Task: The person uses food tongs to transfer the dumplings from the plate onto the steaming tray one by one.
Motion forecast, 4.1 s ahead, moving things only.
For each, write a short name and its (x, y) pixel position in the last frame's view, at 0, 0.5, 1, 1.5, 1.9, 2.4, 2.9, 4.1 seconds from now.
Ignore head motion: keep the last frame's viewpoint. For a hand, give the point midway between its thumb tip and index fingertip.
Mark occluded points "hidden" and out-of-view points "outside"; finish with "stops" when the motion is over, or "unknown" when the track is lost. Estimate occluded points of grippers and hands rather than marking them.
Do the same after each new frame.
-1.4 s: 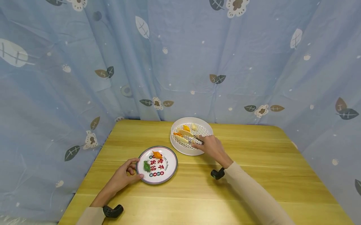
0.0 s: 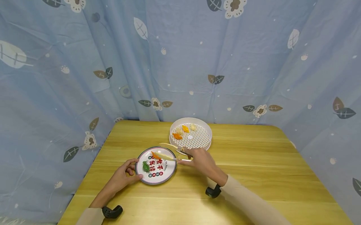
cream-tipped food tongs: (175, 153) (171, 158) (170, 159) (171, 157) (174, 155) (181, 150) (191, 143) (199, 139)
orange dumpling: (156, 156) (156, 156) (157, 154) (157, 153) (159, 149) (167, 143) (178, 135) (188, 134)
right hand: (180, 161) (176, 164) (173, 162) (175, 163) (178, 161) (183, 155) (194, 146) (202, 145)

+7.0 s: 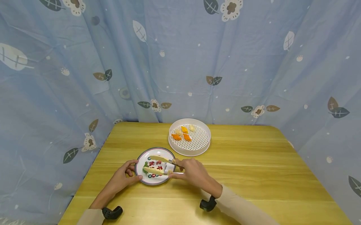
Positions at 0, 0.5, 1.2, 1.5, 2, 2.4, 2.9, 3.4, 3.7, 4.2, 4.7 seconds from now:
cream-tipped food tongs: (166, 167) (163, 172) (166, 168) (169, 165) (175, 157) (182, 151) (192, 144) (201, 141) (205, 140) stops
green dumpling: (146, 167) (146, 167) (148, 162) (151, 157) (157, 150) (165, 142) (176, 135) (187, 131) (191, 131) (194, 132) (194, 133)
right hand: (168, 169) (166, 174) (168, 170) (171, 167) (178, 164) (184, 155) (195, 148) (204, 145) (207, 144) (208, 145) (208, 146)

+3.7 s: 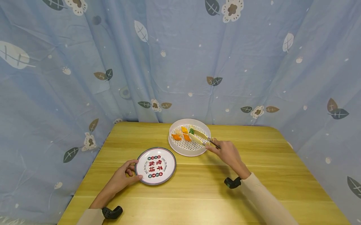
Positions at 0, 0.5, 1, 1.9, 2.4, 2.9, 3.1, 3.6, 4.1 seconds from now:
cream-tipped food tongs: (205, 140) (206, 140) (206, 139) (204, 138) (197, 143) (189, 156) (187, 157) (183, 161) (180, 167)
right hand: (207, 144) (208, 145) (208, 146) (208, 142) (202, 147) (193, 159) (191, 162) (187, 165) (184, 169)

